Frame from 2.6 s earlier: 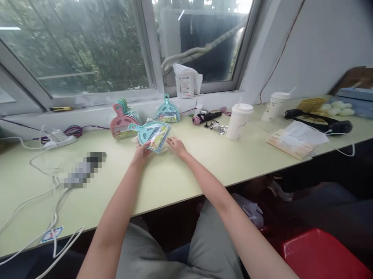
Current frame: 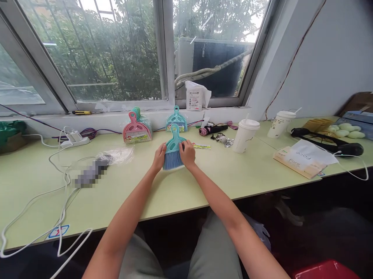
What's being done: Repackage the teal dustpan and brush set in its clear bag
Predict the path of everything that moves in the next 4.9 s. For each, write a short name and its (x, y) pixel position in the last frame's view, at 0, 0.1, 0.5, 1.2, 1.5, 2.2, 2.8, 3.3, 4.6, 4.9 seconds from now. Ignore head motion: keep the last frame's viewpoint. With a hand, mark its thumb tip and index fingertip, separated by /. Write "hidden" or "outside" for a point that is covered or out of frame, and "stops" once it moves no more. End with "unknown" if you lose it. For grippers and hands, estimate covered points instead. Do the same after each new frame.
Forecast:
teal dustpan: (174, 150) (174, 151) (149, 147) (162, 158) (184, 159) (183, 154) (177, 151) (158, 147) (168, 145) (172, 144)
teal brush with blue bristles: (174, 153) (173, 153) (184, 153) (193, 162) (183, 161) (184, 155) (178, 153) (159, 148) (169, 145) (173, 144)
colorful label card: (201, 146) (201, 146) (201, 146) (201, 146) (201, 146) (201, 146) (201, 146) (174, 160) (167, 152) (170, 150)
left hand: (166, 146)/(170, 143) (167, 145)/(171, 143) (140, 147)/(141, 145) (149, 154)/(148, 156) (170, 160)/(170, 164) (168, 158)/(173, 156) (174, 152)/(171, 147) (157, 149)/(152, 146) (169, 154)/(164, 144) (158, 146)/(161, 145)
right hand: (180, 144)/(178, 146) (183, 143)/(180, 147) (189, 138)/(187, 144) (186, 156)/(190, 155) (177, 155)/(178, 155) (178, 156)/(176, 155) (193, 141)/(189, 140) (179, 155)/(179, 151) (175, 147)/(178, 144) (177, 149)/(179, 146)

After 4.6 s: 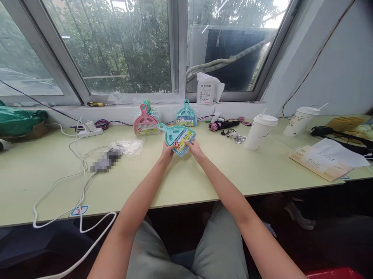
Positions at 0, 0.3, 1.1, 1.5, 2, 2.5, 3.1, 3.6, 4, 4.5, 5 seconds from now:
teal dustpan: (178, 138) (182, 136) (188, 137) (191, 136) (187, 144) (182, 140) (185, 132) (183, 131) (182, 130) (182, 131) (178, 136)
teal brush with blue bristles: (178, 138) (183, 136) (189, 137) (192, 136) (188, 144) (182, 140) (186, 132) (183, 131) (182, 130) (182, 131) (179, 136)
colorful label card: (184, 141) (187, 139) (195, 138) (198, 138) (196, 144) (186, 143) (190, 137) (190, 137) (191, 137) (191, 135) (187, 140)
clear plastic bag: (128, 146) (128, 146) (148, 134) (160, 141) (157, 140) (165, 133) (175, 121) (177, 126) (177, 126) (172, 124) (173, 131)
left hand: (179, 146)/(174, 137) (168, 138)/(171, 138) (156, 144)/(164, 145) (152, 146)/(159, 146) (157, 147)/(158, 148) (169, 141)/(171, 141) (175, 136)/(172, 131) (178, 137)/(178, 134) (178, 138)/(179, 133) (162, 130)/(151, 127) (174, 143)/(179, 137)
right hand: (184, 140)/(187, 137) (187, 142)/(189, 140) (192, 140)/(195, 138) (195, 139)/(198, 137) (193, 146)/(194, 142) (187, 142)/(189, 139) (189, 137)/(191, 135) (187, 137)/(190, 136) (186, 137)/(190, 135) (185, 138)/(189, 135) (181, 141)/(185, 138)

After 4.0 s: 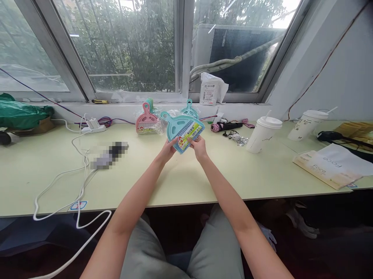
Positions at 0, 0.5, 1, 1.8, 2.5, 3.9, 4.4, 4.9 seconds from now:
teal dustpan: (182, 130) (183, 131) (178, 136) (172, 142) (183, 135) (181, 131) (180, 128) (174, 131)
teal brush with blue bristles: (183, 130) (183, 131) (180, 136) (174, 142) (183, 135) (182, 131) (180, 128) (174, 131)
colorful label card: (188, 136) (189, 136) (185, 140) (180, 145) (187, 138) (187, 137) (185, 135) (180, 139)
clear plastic bag: (178, 126) (172, 124) (173, 130) (169, 138) (177, 129) (180, 128) (180, 128) (176, 130)
left hand: (178, 137)/(180, 133) (163, 129)/(152, 125) (175, 142)/(180, 136) (174, 144)/(177, 132) (179, 140)/(179, 141) (178, 134)/(176, 132) (159, 128)/(174, 127) unknown
right hand: (187, 137)/(191, 135) (186, 138)/(190, 135) (181, 141)/(186, 138) (177, 146)/(179, 143) (185, 139)/(188, 139) (187, 138)/(189, 136) (186, 136)/(187, 134) (182, 139)/(182, 137)

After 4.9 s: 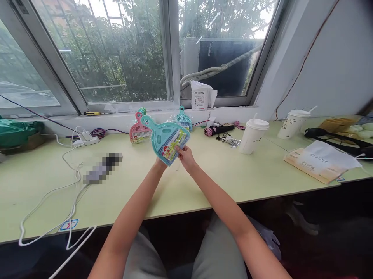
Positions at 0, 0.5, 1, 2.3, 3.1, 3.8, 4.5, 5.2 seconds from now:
teal dustpan: (167, 139) (173, 137) (172, 139) (166, 149) (170, 152) (168, 149) (169, 153) (174, 146)
teal brush with blue bristles: (168, 139) (174, 137) (172, 139) (166, 149) (169, 151) (168, 149) (169, 152) (174, 146)
colorful label card: (174, 146) (179, 144) (176, 145) (167, 153) (170, 154) (168, 152) (170, 155) (175, 151)
clear plastic bag: (168, 139) (174, 140) (172, 142) (166, 151) (170, 153) (168, 150) (170, 153) (175, 148)
right hand: (175, 147)/(176, 144) (178, 146)/(180, 145) (177, 148)/(179, 147) (182, 149)/(180, 149) (181, 149)/(183, 150) (180, 150)/(182, 151) (179, 155)/(179, 151) (185, 149)/(188, 142)

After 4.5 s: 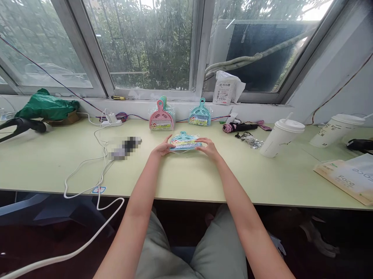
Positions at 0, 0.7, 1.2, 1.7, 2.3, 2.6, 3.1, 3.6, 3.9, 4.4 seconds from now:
teal dustpan: (185, 143) (191, 137) (192, 136) (190, 140) (190, 141) (199, 136) (199, 133) (198, 128) (199, 119) (199, 113)
teal brush with blue bristles: (185, 142) (191, 137) (192, 136) (190, 140) (190, 141) (199, 137) (199, 134) (198, 129) (199, 120) (199, 114)
colorful label card: (185, 145) (191, 141) (193, 143) (190, 148) (190, 149) (198, 145) (197, 143) (197, 136) (197, 128) (198, 120)
clear plastic bag: (185, 143) (191, 138) (192, 139) (190, 142) (190, 143) (199, 138) (199, 136) (198, 130) (198, 121) (199, 115)
left hand: (176, 147)/(173, 135) (184, 150)/(177, 128) (185, 140)/(183, 134) (183, 138)/(180, 133) (184, 140)/(179, 132) (188, 139)/(182, 128) (185, 137)/(185, 133) (186, 134)/(186, 133) (187, 126)/(188, 125) (190, 120)/(189, 118)
right hand: (195, 146)/(195, 142) (201, 141)/(205, 135) (202, 140)/(205, 132) (199, 150)/(200, 135) (200, 148)/(200, 142) (207, 143)/(209, 141) (207, 142)/(211, 140) (208, 136)/(210, 132) (208, 127)/(209, 124) (207, 119)/(212, 111)

